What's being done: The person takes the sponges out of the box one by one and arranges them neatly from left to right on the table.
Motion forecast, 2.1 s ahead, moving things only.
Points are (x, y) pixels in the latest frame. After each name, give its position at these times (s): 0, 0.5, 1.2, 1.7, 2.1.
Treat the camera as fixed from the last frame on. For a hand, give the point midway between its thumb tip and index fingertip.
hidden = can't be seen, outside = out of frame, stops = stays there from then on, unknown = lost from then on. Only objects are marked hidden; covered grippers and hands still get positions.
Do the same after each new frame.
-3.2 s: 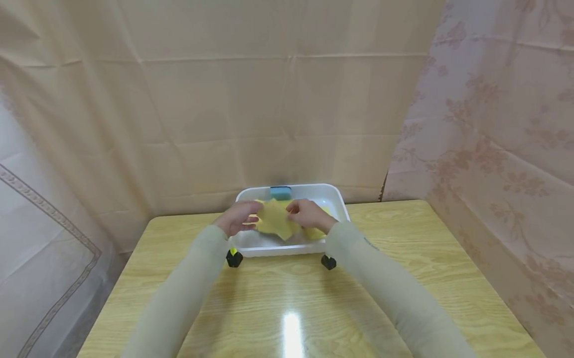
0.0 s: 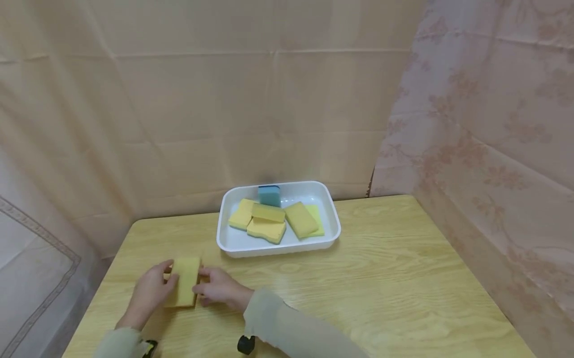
right hand: (193, 281) (186, 285) (184, 285) (193, 281) (204, 273)

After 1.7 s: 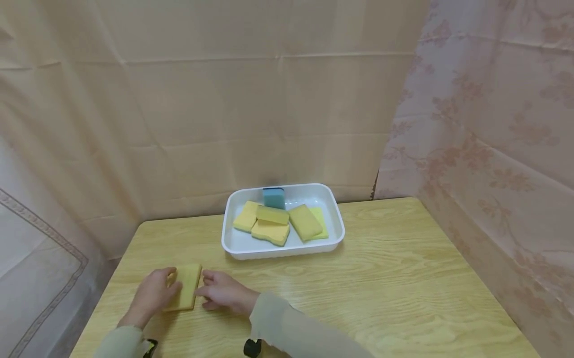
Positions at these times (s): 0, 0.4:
left hand: (178, 276) (189, 267)
right hand: (198, 282) (208, 275)

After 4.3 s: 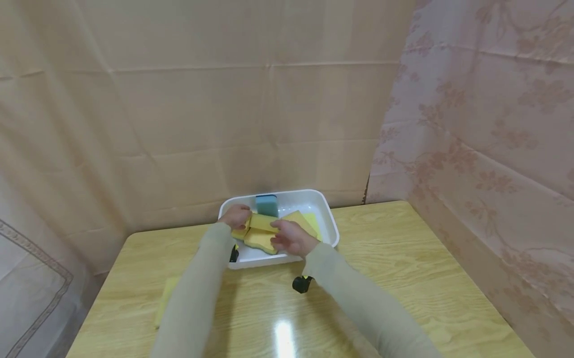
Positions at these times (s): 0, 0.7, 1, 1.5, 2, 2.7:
bright yellow rectangular sponge: (264, 224) (262, 226) (261, 226) (261, 230) (261, 228) (252, 225)

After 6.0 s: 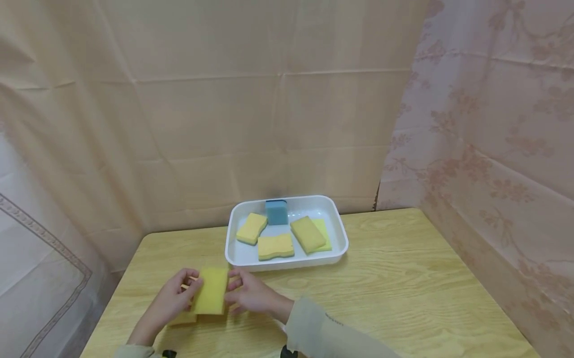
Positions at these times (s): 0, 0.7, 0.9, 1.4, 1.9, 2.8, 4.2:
left hand: (203, 277) (208, 283) (210, 283) (211, 286) stops

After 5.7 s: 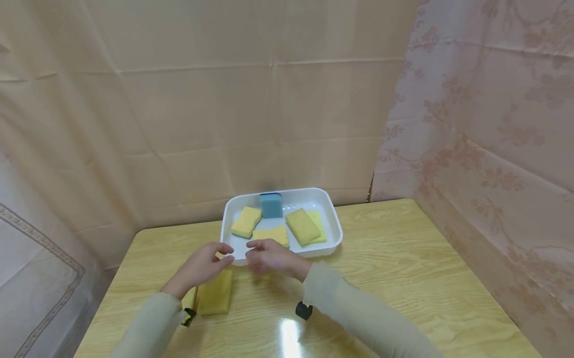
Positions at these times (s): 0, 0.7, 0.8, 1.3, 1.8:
left hand: (234, 256) (237, 237) (236, 233) (236, 220) (238, 214)
right hand: (246, 251) (255, 233) (256, 228) (258, 216) (257, 211)

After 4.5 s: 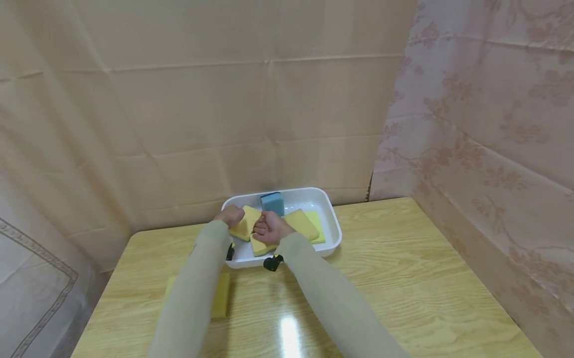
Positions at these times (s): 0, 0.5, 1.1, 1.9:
wavy yellow sponge with green backing: (246, 223) (246, 222) (244, 217) (249, 210)
left hand: (241, 216) (240, 213) (238, 211) (242, 202)
right hand: (260, 218) (260, 218) (259, 212) (261, 205)

